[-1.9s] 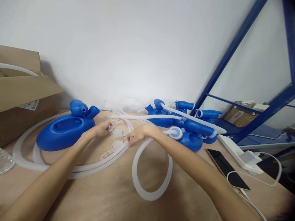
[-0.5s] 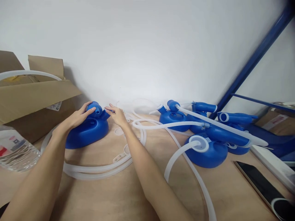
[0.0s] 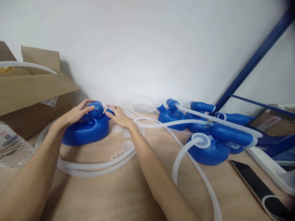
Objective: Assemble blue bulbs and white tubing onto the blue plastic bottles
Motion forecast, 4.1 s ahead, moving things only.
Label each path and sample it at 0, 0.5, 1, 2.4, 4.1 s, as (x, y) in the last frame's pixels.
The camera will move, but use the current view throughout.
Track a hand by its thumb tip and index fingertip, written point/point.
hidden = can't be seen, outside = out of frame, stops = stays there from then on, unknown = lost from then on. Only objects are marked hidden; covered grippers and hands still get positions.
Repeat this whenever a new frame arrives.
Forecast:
blue bulb with hook and nozzle: (95, 109) (95, 110) (95, 110) (96, 110) (72, 92)
white plastic ring: hidden hidden hidden (124, 116) (120, 105)
right hand: (105, 112)/(105, 104) (104, 114)/(106, 105) (104, 116)/(104, 105) (125, 120)/(122, 116) (121, 104)/(115, 102)

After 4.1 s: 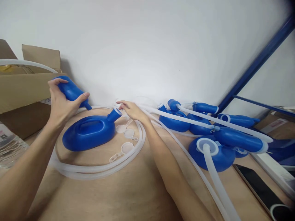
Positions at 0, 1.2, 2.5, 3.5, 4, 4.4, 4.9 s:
blue bulb with hook and nozzle: (71, 91) (114, 99) (92, 97) (105, 108) (107, 106) (121, 111) (114, 114)
white plastic ring: (119, 105) (133, 94) (99, 90) (116, 104) (120, 104) (139, 108) (135, 113)
translucent white cap with strap: (130, 133) (130, 133) (130, 134) (127, 111) (130, 106) (140, 108) (136, 113)
left hand: (90, 95)/(68, 80) (118, 110)/(113, 85) (100, 101)/(88, 93) (108, 111)/(103, 103) (112, 113)/(108, 98) (124, 118)/(124, 101) (125, 124)/(122, 104)
right hand: (121, 105)/(115, 102) (118, 97)/(121, 80) (132, 145)/(127, 137) (129, 109)/(125, 106) (133, 103)/(130, 99) (143, 96)/(129, 93) (127, 112)/(119, 98)

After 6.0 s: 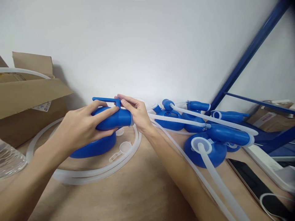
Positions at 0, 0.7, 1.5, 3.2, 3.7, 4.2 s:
blue plastic bottle with handle: (95, 146) (95, 146) (95, 146) (95, 146) (95, 146) (85, 139)
blue bulb with hook and nozzle: (113, 118) (113, 120) (114, 127) (86, 119) stops
white plastic ring: (132, 119) (131, 123) (130, 129) hidden hidden hidden
translucent white cap with strap: (133, 119) (130, 121) (131, 128) hidden hidden hidden
left hand: (115, 124)/(116, 108) (114, 125)/(115, 112) (111, 133)/(116, 118) (95, 109)/(83, 116) unknown
right hand: (120, 99)/(114, 94) (119, 103)/(115, 104) (121, 112)/(121, 108) (104, 133)/(104, 118) (129, 130)/(131, 120) (139, 117)/(137, 117)

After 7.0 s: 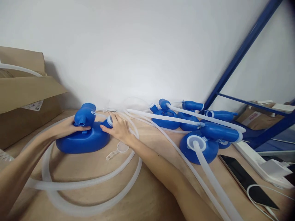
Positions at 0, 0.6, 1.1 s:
right hand: (99, 126)/(107, 111) (108, 128)/(107, 113) (125, 118)/(118, 111)

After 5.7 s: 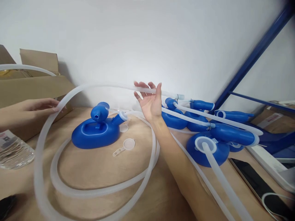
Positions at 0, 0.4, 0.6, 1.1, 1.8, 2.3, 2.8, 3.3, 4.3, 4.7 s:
blue plastic bottle with handle: (96, 134) (96, 134) (96, 134) (97, 134) (109, 127) stops
blue bulb with hook and nozzle: (100, 112) (100, 112) (100, 112) (100, 112) (111, 109) (110, 109) (110, 111) (115, 111) (116, 108) (119, 102)
right hand: (160, 80)/(144, 81) (124, 102)/(117, 107) (100, 125)/(103, 105) (111, 120)/(109, 108) (110, 112)/(119, 98) (113, 115)/(113, 103) (116, 117)/(112, 105) (122, 114)/(115, 105) (119, 113)/(119, 102) (118, 109)/(121, 97)

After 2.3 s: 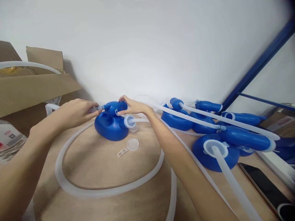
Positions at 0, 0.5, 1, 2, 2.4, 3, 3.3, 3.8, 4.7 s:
blue bulb with hook and nozzle: (115, 109) (115, 110) (120, 110) (122, 107) (125, 101) (125, 101) (125, 100) (125, 95) (124, 94)
left hand: (103, 110)/(96, 111) (105, 110)/(96, 115) (113, 109)/(105, 117) (107, 110)/(103, 107) (107, 102)/(107, 103) (111, 104)/(110, 106) (110, 104)/(110, 106) (107, 103)/(105, 105) (106, 99)/(104, 107)
right hand: (117, 115)/(117, 102) (120, 117)/(116, 104) (126, 113)/(119, 104) (123, 113)/(123, 101) (122, 108)/(125, 96) (123, 108)/(124, 94) (124, 107)/(124, 92) (128, 100)/(123, 87) (127, 100)/(123, 86)

